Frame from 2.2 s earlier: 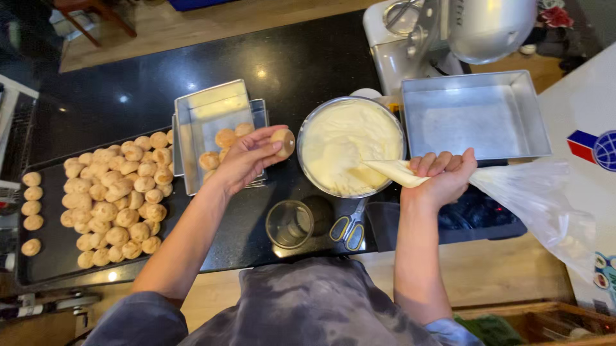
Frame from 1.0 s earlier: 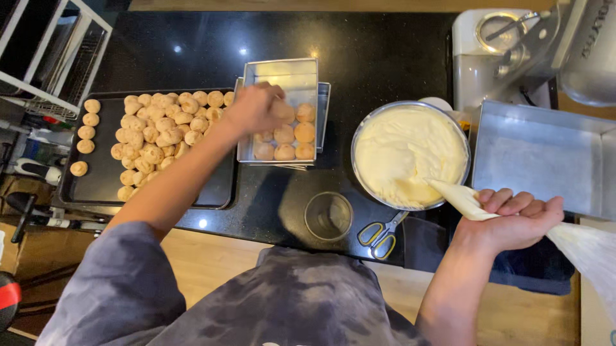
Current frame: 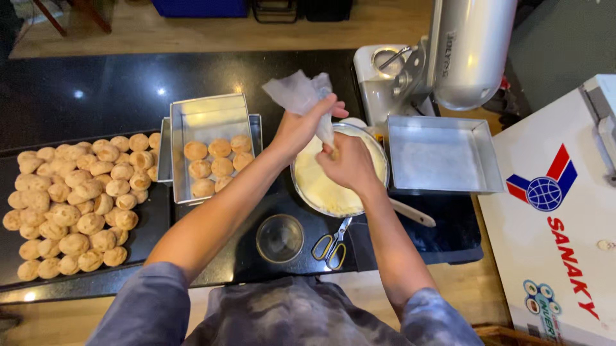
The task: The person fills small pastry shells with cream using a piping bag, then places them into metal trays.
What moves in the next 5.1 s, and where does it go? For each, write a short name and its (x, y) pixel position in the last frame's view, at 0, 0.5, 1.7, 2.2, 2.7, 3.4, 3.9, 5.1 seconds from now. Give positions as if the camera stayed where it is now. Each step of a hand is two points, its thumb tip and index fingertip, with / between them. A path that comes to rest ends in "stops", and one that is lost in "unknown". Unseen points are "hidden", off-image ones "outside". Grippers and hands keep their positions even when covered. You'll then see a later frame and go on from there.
clear piping bag of cream: (320, 117) (393, 126) (391, 169) (394, 182) (387, 179) (400, 199) (411, 217) (414, 155)
round golden pastry shell: (103, 240) (103, 240) (98, 221) (120, 220) (140, 223) (138, 210) (245, 173) (309, 164)
left hand: (333, 92)/(341, 97) (379, 126)/(375, 111) (113, 221)/(94, 221) (126, 223)/(113, 216) (148, 224)/(135, 217) (135, 209)/(127, 209) (242, 180)/(243, 164) (308, 176)/(309, 153)
right hand: (324, 155)/(332, 154) (373, 133)/(384, 125) (404, 151)/(394, 174) (404, 167)/(390, 189) (398, 165)/(382, 186) (394, 182)/(372, 192) (420, 200)/(385, 207) (396, 132)/(381, 165)

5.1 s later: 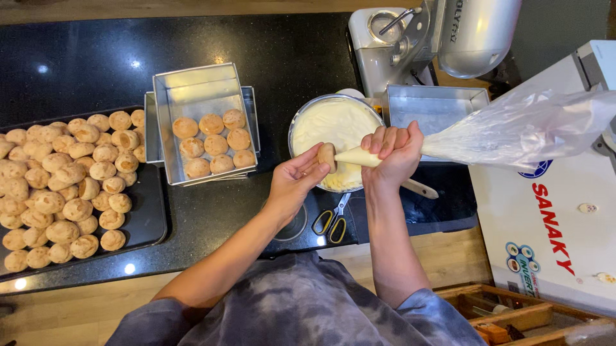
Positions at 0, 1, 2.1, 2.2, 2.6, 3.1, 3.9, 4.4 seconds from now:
clear piping bag of cream: (438, 145) (433, 145) (433, 149) (435, 149) (441, 155) (446, 165) (453, 165) (449, 176)
round golden pastry shell: (326, 157) (330, 153) (336, 155) (337, 155) (344, 152) (352, 153) (360, 155) (355, 150)
left hand: (326, 168)/(323, 145) (331, 162)/(329, 141) (336, 163)/(336, 144) (338, 163)/(337, 144) (346, 162)/(343, 142) (359, 166)/(351, 138) (365, 151)/(357, 147) (353, 136)/(349, 150)
right hand: (419, 122)/(402, 156) (415, 122)/(398, 153) (417, 125)/(401, 153) (418, 126)/(401, 154) (428, 131)/(409, 157) (439, 142)/(417, 162) (445, 141)/(422, 162) (446, 152)/(421, 172)

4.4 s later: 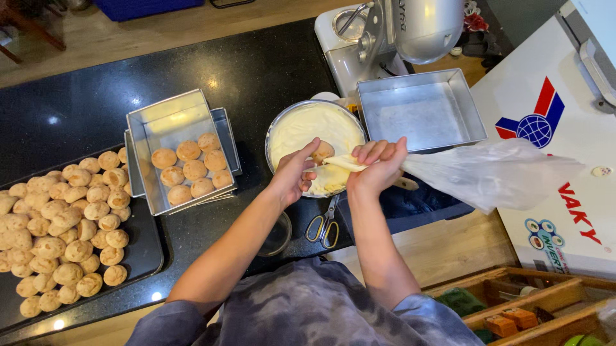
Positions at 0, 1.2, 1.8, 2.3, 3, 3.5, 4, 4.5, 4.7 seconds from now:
clear piping bag of cream: (416, 163) (411, 174) (382, 192) (397, 166) (412, 197) (429, 183) (429, 186) (420, 183) (420, 183)
round golden pastry shell: (322, 152) (303, 160) (302, 153) (307, 149) (293, 155) (225, 120) (204, 124) stops
left hand: (315, 139)/(320, 152) (288, 149)/(297, 161) (284, 142)/(295, 157) (290, 137)/(301, 152) (276, 144)/(296, 153) (217, 109)/(216, 113) (198, 104)/(191, 113) (210, 123)/(200, 122) (204, 109)/(196, 127)
right hand: (408, 139)/(387, 164) (404, 147)/(379, 169) (376, 167)/(358, 183) (387, 141)/(365, 166) (405, 172)/(380, 191) (425, 157)/(401, 178) (426, 161)/(404, 186) (413, 158)/(395, 183) (413, 159)/(395, 183)

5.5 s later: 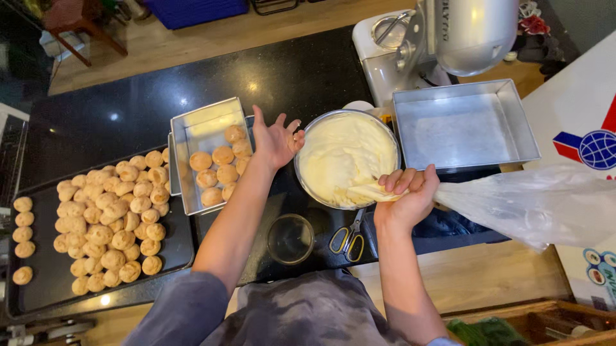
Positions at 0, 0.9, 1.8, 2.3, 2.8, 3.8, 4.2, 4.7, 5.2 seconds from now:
clear piping bag of cream: (448, 194) (463, 201) (419, 188) (387, 195) (425, 245) (295, 231) (267, 264) stops
small orange and white packet: (384, 116) (384, 116) (384, 116) (384, 116) (384, 116) (384, 116) (384, 116) (384, 116) (373, 125)
left hand: (252, 107)/(280, 115) (294, 89)/(290, 115) (283, 152)/(298, 121) (287, 158)/(304, 129) (248, 151)/(265, 127) (141, 238)/(152, 229) (114, 218)/(138, 206) (125, 212)/(151, 200) (176, 182)/(194, 177)
right hand: (436, 167)/(417, 195) (453, 172)/(434, 201) (410, 159)/(385, 182) (379, 163)/(355, 184) (419, 216)/(390, 227) (249, 216)/(247, 234) (302, 226)/(280, 189) (372, 109)/(369, 110) (387, 134)/(369, 127)

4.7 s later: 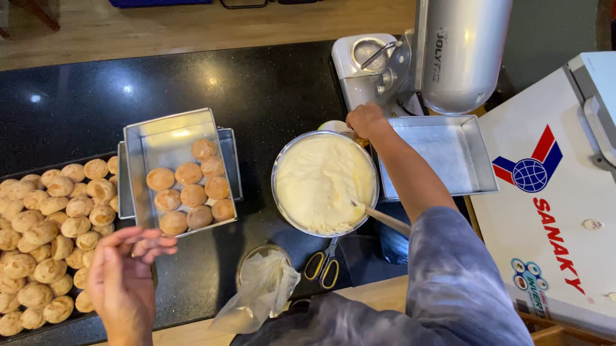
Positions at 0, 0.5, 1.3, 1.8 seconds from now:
small orange and white packet: (361, 139) (354, 144) (354, 146) (341, 132)
left hand: (108, 246)/(137, 229) (172, 209)/(191, 202) (196, 206)/(212, 201) (231, 190)/(245, 187)
right hand: (355, 127)/(351, 128) (369, 153)/(352, 145) (360, 144)/(360, 143) (357, 130)/(357, 126)

